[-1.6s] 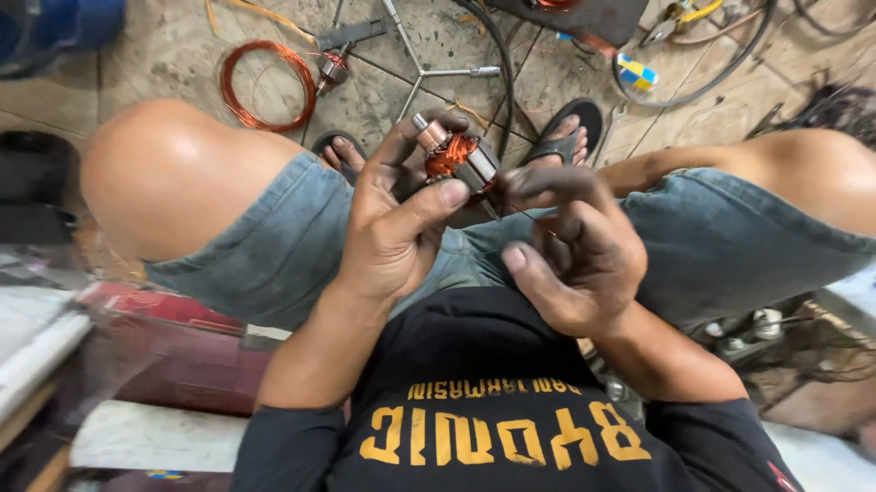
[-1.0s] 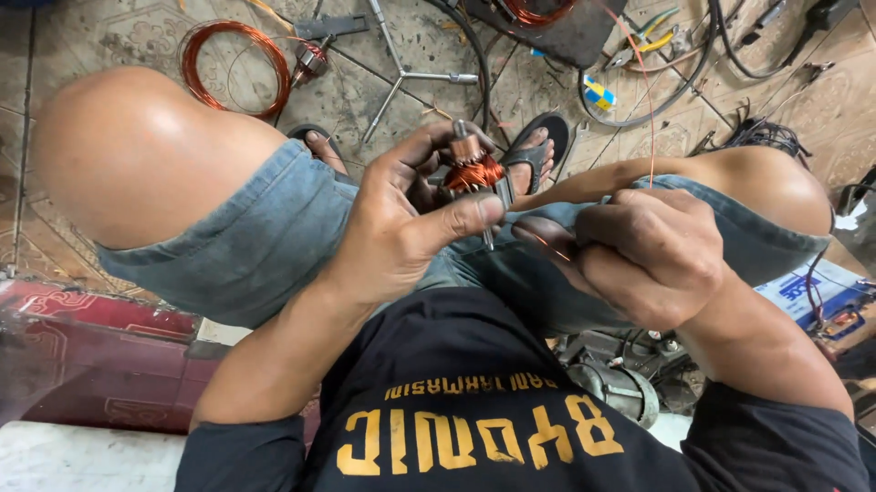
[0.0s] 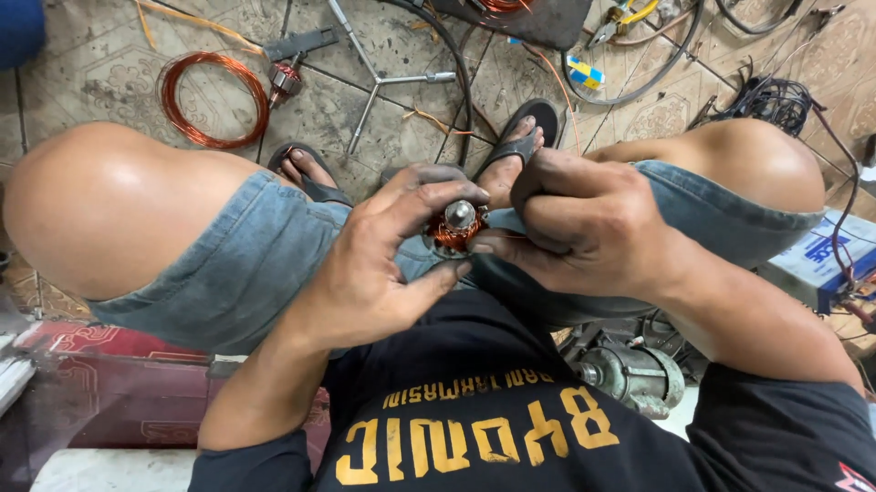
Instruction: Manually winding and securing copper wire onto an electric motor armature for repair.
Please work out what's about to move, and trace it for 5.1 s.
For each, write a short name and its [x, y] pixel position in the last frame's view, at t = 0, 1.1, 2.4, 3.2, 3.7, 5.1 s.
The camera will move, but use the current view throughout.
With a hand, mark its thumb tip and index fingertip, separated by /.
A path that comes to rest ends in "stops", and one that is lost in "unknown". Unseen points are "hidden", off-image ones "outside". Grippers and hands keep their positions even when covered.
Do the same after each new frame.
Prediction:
copper-wound motor armature: [457, 230] [439, 277] [441, 164] [466, 171] [465, 183] [472, 230]
thin copper wire strand: [513, 236] [478, 250] [478, 180] [508, 214] [546, 241] [512, 237]
left hand: [457, 269]/[482, 195] [490, 284]/[466, 275] [419, 138]/[414, 125] [473, 196]/[439, 112] [490, 212]/[461, 126] [498, 221]/[496, 197]
right hand: [480, 240]/[550, 239] [481, 256]/[550, 262] [477, 190]/[488, 226] [504, 215]/[552, 236] [559, 226]/[617, 252] [483, 244]/[555, 241]

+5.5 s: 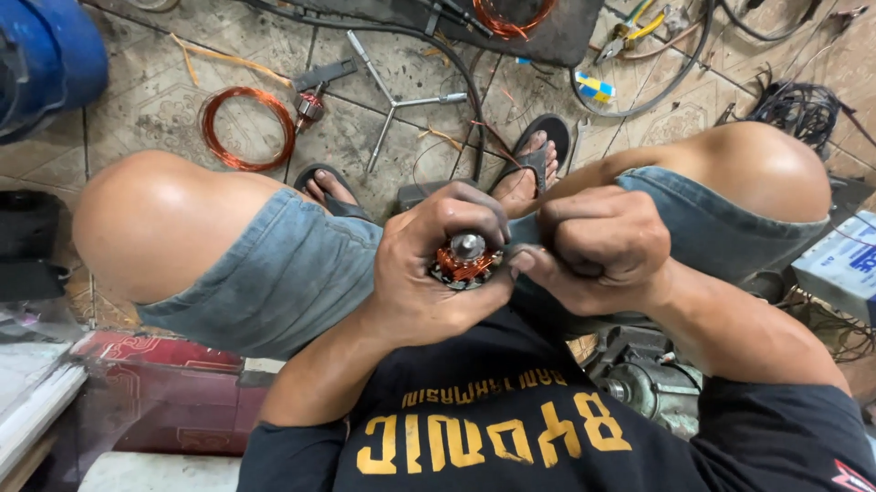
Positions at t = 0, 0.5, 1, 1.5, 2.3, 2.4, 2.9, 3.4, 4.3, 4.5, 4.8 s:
copper-wound motor armature: [465, 261] [464, 244] [466, 234] [457, 262] [451, 275] [448, 274] [441, 283] [429, 274] [418, 182] [438, 182] [428, 185]
thin copper wire strand: [515, 254] [504, 241] [502, 238] [500, 268] [486, 240] [481, 239] [458, 252] [433, 245] [454, 203] [466, 207] [475, 221]
left hand: [516, 263]/[494, 237] [516, 258]/[487, 212] [475, 245]/[481, 208] [462, 272]/[482, 244] [475, 310]/[475, 266] [503, 318]/[470, 267] [468, 333]/[465, 272] [401, 319]/[406, 314] [359, 168]/[407, 145] [417, 211]/[422, 148] [428, 204]/[390, 139]
right hand: [514, 253]/[593, 267] [517, 239]/[588, 252] [512, 239]/[586, 249] [500, 270]/[583, 249] [485, 246]/[566, 252] [482, 241]/[563, 248] [463, 261]/[531, 265] [441, 271]/[500, 274] [450, 207]/[488, 242] [465, 216]/[500, 243] [472, 224]/[511, 237]

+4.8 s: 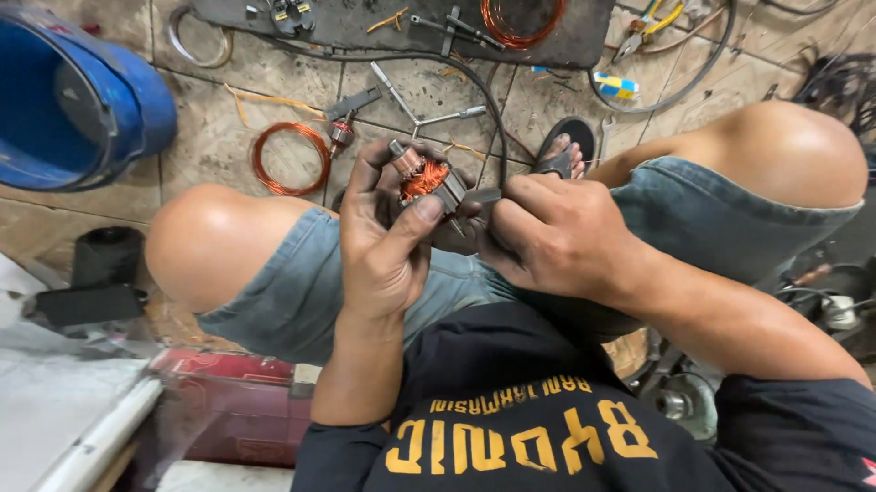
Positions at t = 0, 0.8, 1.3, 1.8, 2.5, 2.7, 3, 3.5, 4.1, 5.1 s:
copper-wound motor armature: [433, 184] [455, 194] [468, 201] [462, 239] [477, 254] [454, 247] [463, 239] [469, 239] [470, 272] [480, 242]
thin copper wire strand: [482, 216] [510, 214] [511, 206] [505, 228] [538, 235] [520, 227] [530, 220] [535, 219] [516, 246] [534, 229]
left hand: [433, 202]/[396, 146] [482, 221]/[451, 153] [481, 229]/[484, 161] [516, 232]/[487, 215] [525, 260]/[506, 246] [510, 256]/[481, 234] [515, 243]/[488, 223] [516, 231]/[493, 214] [526, 309]/[492, 262] [485, 253]/[495, 219]
right hand: [479, 220]/[518, 229] [513, 213]/[575, 212] [494, 201]/[550, 206] [505, 236]/[586, 223] [674, 156]/[689, 197] [658, 153]/[665, 197] [685, 180]/[685, 191] [681, 181]/[696, 199] [634, 146]/[644, 185] [728, 158]/[711, 195]

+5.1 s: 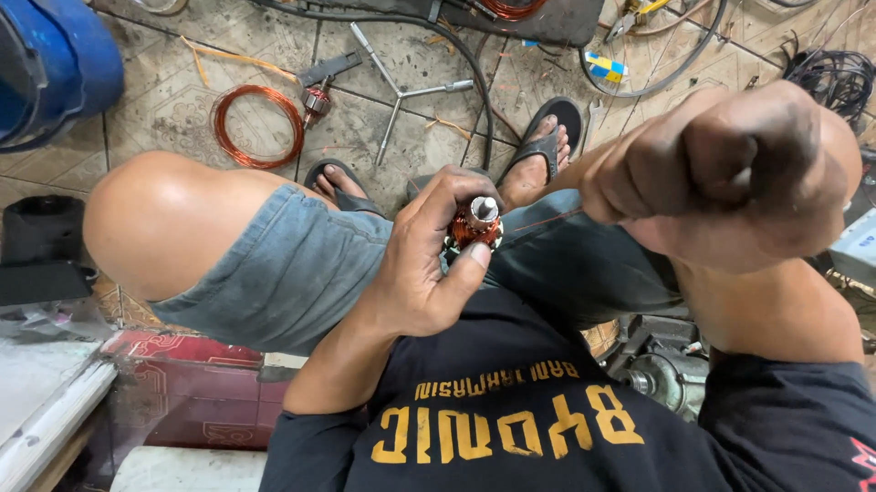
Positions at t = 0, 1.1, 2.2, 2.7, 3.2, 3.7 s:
copper-wound motor armature: [476, 230] [468, 283] [464, 283] [428, 276] [398, 197] [387, 169]
thin copper wire strand: [545, 220] [516, 253] [546, 237] [484, 258] [465, 215] [446, 217]
left hand: [482, 243]/[493, 205] [471, 291]/[498, 271] [446, 312]/[460, 312] [375, 289]/[400, 302] [319, 151]/[387, 178] [318, 137]/[380, 138]
right hand: [795, 152]/[739, 190] [659, 119]/[633, 185] [695, 234]/[624, 245] [623, 256]/[550, 286] [546, 215]/[511, 244] [475, 236]/[497, 244]

